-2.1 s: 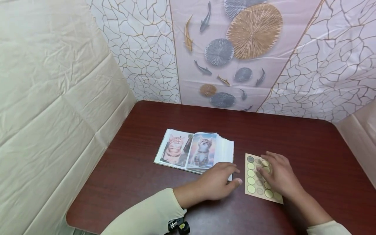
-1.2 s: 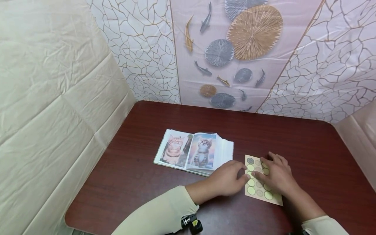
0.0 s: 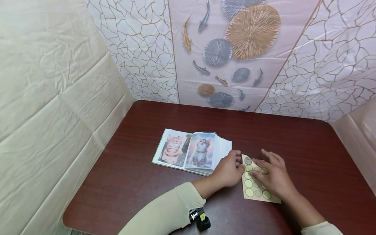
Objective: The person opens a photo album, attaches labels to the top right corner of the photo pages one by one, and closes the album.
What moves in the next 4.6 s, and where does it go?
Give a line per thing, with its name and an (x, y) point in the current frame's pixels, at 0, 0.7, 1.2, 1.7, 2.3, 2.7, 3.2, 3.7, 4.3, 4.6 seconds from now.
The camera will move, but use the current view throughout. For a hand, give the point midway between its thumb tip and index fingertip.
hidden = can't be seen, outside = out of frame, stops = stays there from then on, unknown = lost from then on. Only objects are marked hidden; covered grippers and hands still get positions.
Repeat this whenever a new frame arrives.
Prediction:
left hand: (245, 158) (247, 161) (248, 162) stops

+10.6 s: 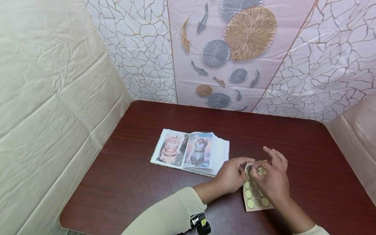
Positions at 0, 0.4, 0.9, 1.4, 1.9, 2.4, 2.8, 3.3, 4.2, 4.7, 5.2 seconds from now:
round dark gold label: (250, 168) (249, 170) (248, 168) (247, 168) (248, 170) (257, 161) (260, 158) (259, 159) (257, 158) (254, 157) (253, 158)
left hand: (251, 166) (251, 167) (249, 165) (249, 165) (249, 166) (248, 163) (250, 163) (251, 164) (251, 168) (250, 168) (232, 167)
right hand: (259, 170) (259, 173) (259, 171) (257, 167) (257, 170) (262, 166) (263, 166) (261, 167) (259, 167) (259, 161) (259, 161)

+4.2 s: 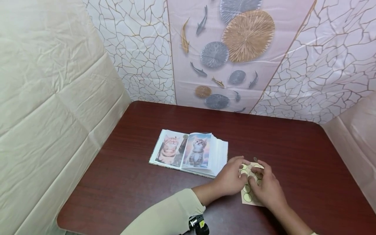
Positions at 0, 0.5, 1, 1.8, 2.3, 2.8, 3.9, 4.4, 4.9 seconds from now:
round dark gold label: (256, 159) (252, 158) (251, 159) (250, 158) (246, 158) (244, 155) (231, 144) (226, 141) (223, 139)
left hand: (250, 168) (248, 168) (231, 167) (217, 171) (216, 174) unknown
right hand: (257, 168) (257, 162) (257, 161) (255, 160) (252, 160) (250, 154) (238, 144) (233, 140) (228, 138)

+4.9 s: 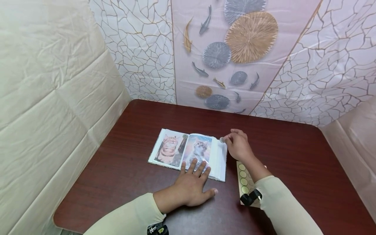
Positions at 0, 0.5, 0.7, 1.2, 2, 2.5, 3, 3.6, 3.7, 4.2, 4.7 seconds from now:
round dark gold label: (223, 140) (219, 139) (218, 138) (216, 137) (211, 138) (210, 138) (210, 139) (209, 140) (209, 140) (210, 140) (208, 137)
right hand: (229, 139) (225, 138) (224, 138) (222, 136) (217, 137) (216, 137) (214, 139) (213, 139) (212, 140) (212, 143) (219, 155)

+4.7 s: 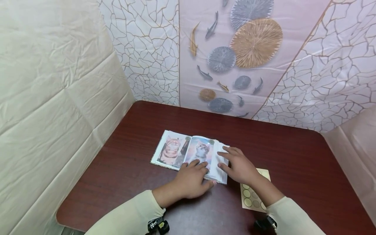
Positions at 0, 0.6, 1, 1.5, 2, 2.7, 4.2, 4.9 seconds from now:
left hand: (214, 175) (206, 168) (202, 161) (194, 153) (182, 143) (173, 135) (170, 130) (171, 125)
right hand: (221, 157) (226, 167) (229, 174) (230, 180) (230, 184) (231, 184) (230, 188) (230, 188)

